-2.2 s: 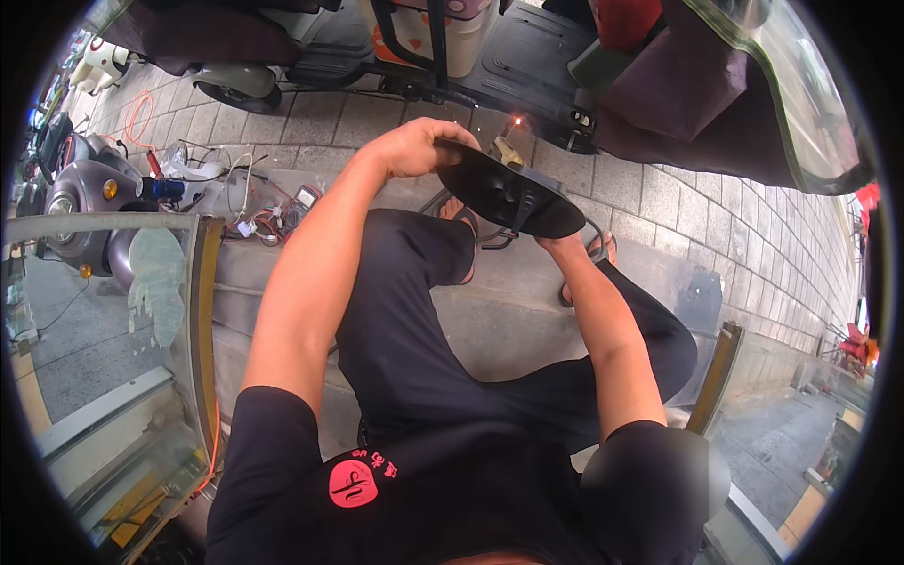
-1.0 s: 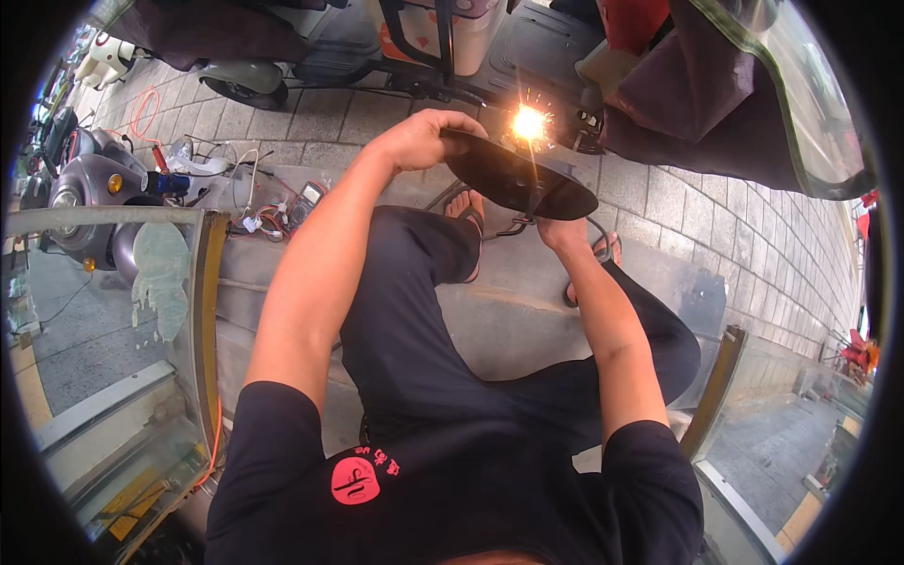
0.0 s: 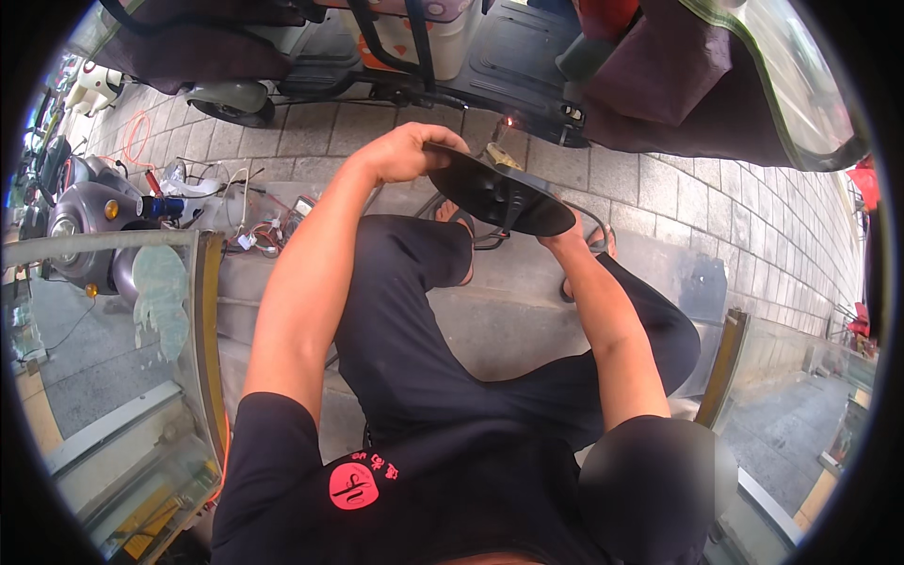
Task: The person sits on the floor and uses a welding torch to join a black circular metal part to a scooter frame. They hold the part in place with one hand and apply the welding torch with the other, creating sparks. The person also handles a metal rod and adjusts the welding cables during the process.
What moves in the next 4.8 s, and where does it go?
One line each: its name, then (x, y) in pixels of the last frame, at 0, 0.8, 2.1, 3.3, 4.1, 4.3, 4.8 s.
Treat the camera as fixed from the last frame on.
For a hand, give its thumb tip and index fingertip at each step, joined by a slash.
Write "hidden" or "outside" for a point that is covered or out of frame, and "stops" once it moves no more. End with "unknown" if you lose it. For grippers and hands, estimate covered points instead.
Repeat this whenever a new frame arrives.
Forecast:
black welding face shield: (500, 192) (500, 187) (515, 288) (536, 230) (547, 216) (558, 205) (443, 90)
yellow welding electrode holder: (501, 157) hidden (676, 245) (660, 280) (652, 278) (658, 277) hidden
left hand: (447, 164)/(464, 154) (454, 158)/(468, 147) (424, 215)/(452, 195) (445, 195)/(459, 175) (461, 185)/(477, 161) (468, 175)/(485, 148) (402, 127)/(395, 98)
right hand: (538, 216)/(541, 201) (537, 208)/(537, 194) (672, 256)/(676, 261) (650, 283)/(649, 285) (596, 260)/(595, 262) (602, 249)/(603, 253) (634, 204)/(641, 210)

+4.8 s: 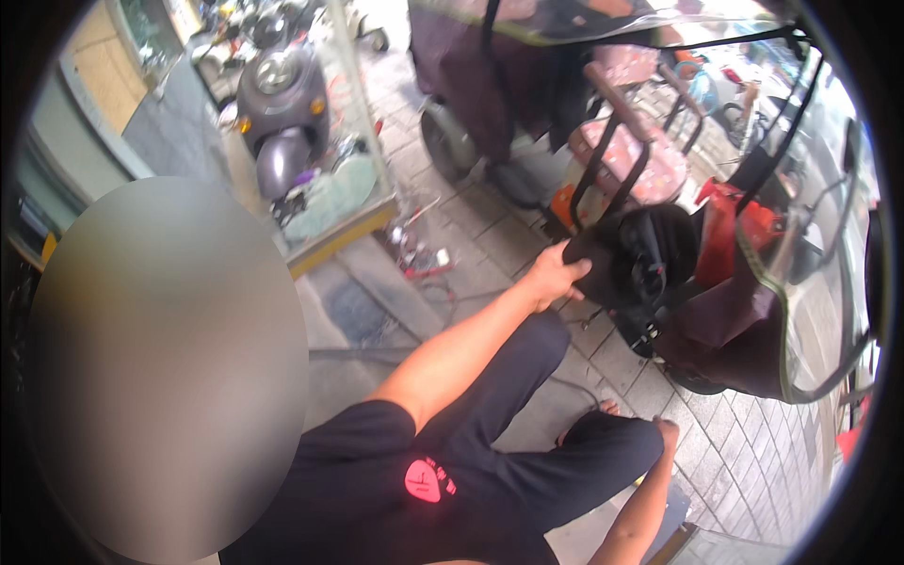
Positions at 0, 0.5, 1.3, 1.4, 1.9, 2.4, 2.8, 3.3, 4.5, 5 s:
black welding face shield: (634, 258) (421, 330) (310, 384) stops
long gray metal rod: hidden (373, 293) (373, 293) (373, 293) (363, 294) (378, 292) (367, 287) (368, 280) (663, 371) (695, 361)
left hand: (589, 264)/(593, 248) (393, 342)/(395, 338) (282, 345)/(276, 333) (329, 335)/(324, 326) (404, 332)/(395, 339) (404, 318)/(403, 322) (386, 306)/(390, 310) (401, 315)/(393, 308) (764, 501)/(768, 499) (652, 530)/(654, 516)
right hand: (656, 417)/(657, 426) (669, 362)/(667, 364) (633, 363)/(634, 366) (631, 362)/(631, 364) (629, 372)/(629, 373) (629, 367)/(627, 365) (634, 369)/(634, 366) (629, 367)/(629, 367) (717, 403)/(695, 402) (730, 339)/(707, 363)

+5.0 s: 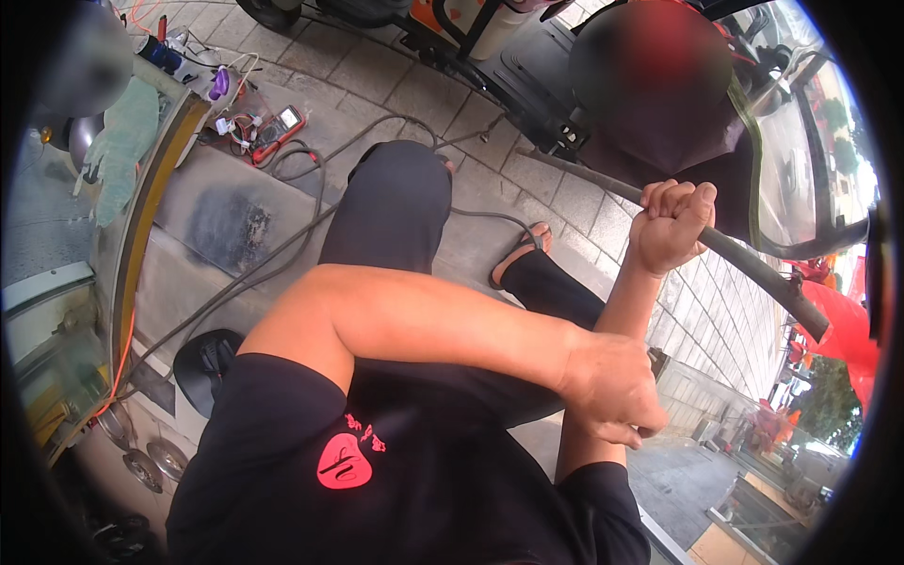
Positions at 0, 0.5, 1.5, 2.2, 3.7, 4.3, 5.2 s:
long gray metal rod: (664, 212) (625, 148) (667, 104) (645, 97) (655, 110) (653, 108) (657, 114)
left hand: (632, 443)/(632, 423) (629, 326)/(610, 304) (638, 320)/(623, 297) (642, 310)/(623, 285) stops
right hand: (713, 189)/(678, 212) (680, 124)/(657, 149) (713, 78)/(685, 107) (655, 58)/(639, 81) (681, 74)/(661, 99) (669, 71)/(650, 91) (664, 77)/(648, 103)

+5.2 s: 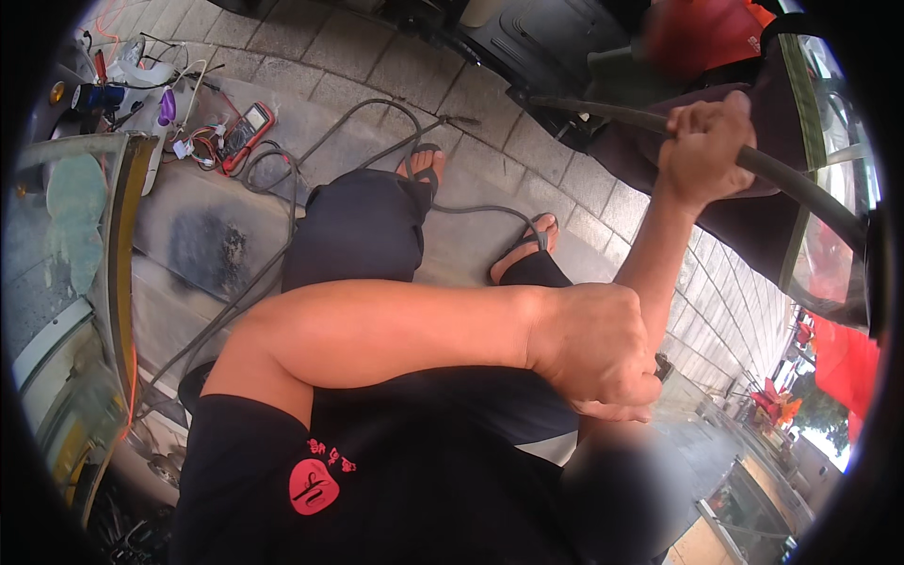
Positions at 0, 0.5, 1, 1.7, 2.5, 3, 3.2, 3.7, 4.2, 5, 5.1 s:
long gray metal rod: (702, 138) (703, 131) (694, 114) (684, 105) (643, 204) (552, 252) (580, 240) (620, 234) (609, 232) (609, 233) (610, 225)
left hand: (633, 406)/(616, 375) (634, 407)/(613, 376) (634, 412)/(610, 382) (639, 409)/(616, 378) (664, 404)/(651, 375) (650, 387)/(639, 362) (662, 382)/(646, 358) (659, 400)/(637, 374) stops
right hand: (720, 90)/(694, 124) (744, 86)/(719, 126) (733, 73)/(709, 108) (700, 57)/(678, 87) (615, 171)/(613, 177) (556, 246)/(547, 249) (567, 251)/(566, 263) (608, 214)/(617, 230) (599, 214)/(609, 227) stops

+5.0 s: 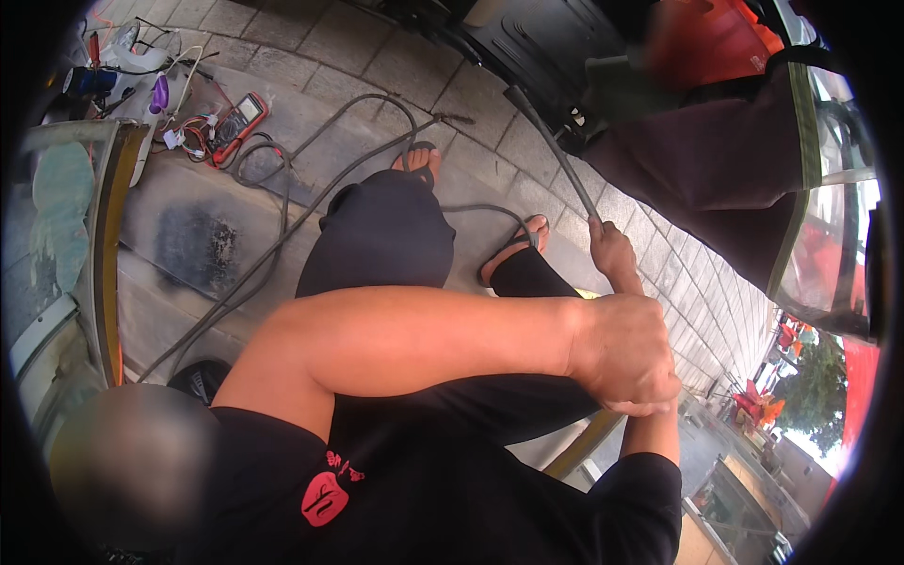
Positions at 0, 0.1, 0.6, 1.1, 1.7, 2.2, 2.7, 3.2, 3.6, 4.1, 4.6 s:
left hand: (658, 405)/(636, 378) (656, 405)/(635, 379) (653, 414)/(632, 388) (649, 406)/(627, 380) (648, 410)/(627, 382) (648, 410)/(628, 383) (643, 407)/(622, 382) (641, 412)/(622, 385) stops

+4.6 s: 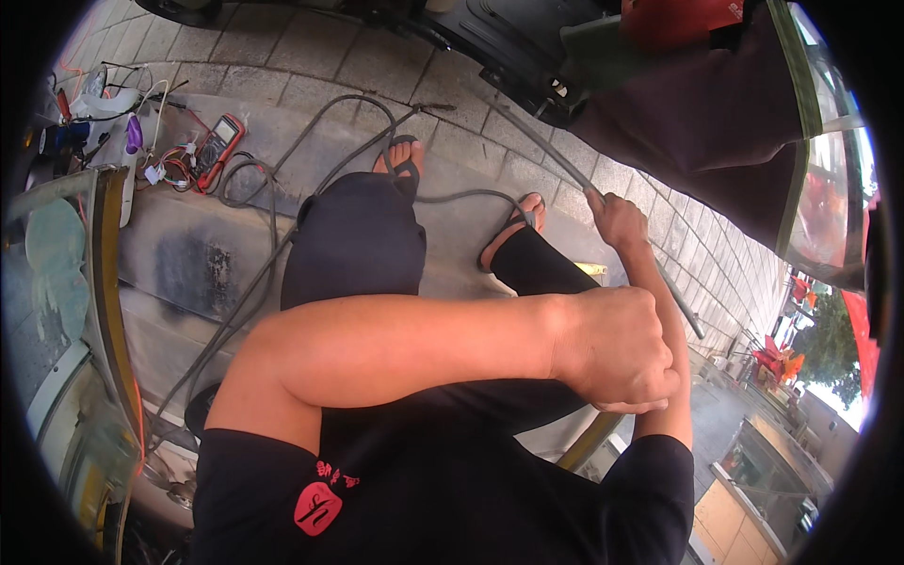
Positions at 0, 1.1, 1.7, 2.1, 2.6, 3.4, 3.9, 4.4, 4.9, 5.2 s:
long gray metal rod: (607, 210) (622, 219) (529, 252) (511, 242) (487, 256) (513, 239) (507, 241) (493, 257) (587, 228) (619, 213)
left hand: (650, 397)/(626, 374) (640, 404)/(621, 384) (644, 415)/(623, 384) (634, 403)/(616, 377) (643, 402)/(622, 372) (645, 384)/(630, 364) (646, 394)/(625, 369) (654, 395)/(638, 371) (655, 394)/(644, 377) (652, 400)/(643, 387)
right hand: (591, 193)/(609, 214) (604, 193)/(619, 217) (528, 211)/(514, 223) (516, 204)/(510, 210) (492, 226)/(483, 230) (513, 210)/(498, 214) (510, 213)/(496, 215) (498, 217)/(483, 225) (571, 218)/(584, 223) (589, 195)/(607, 198)

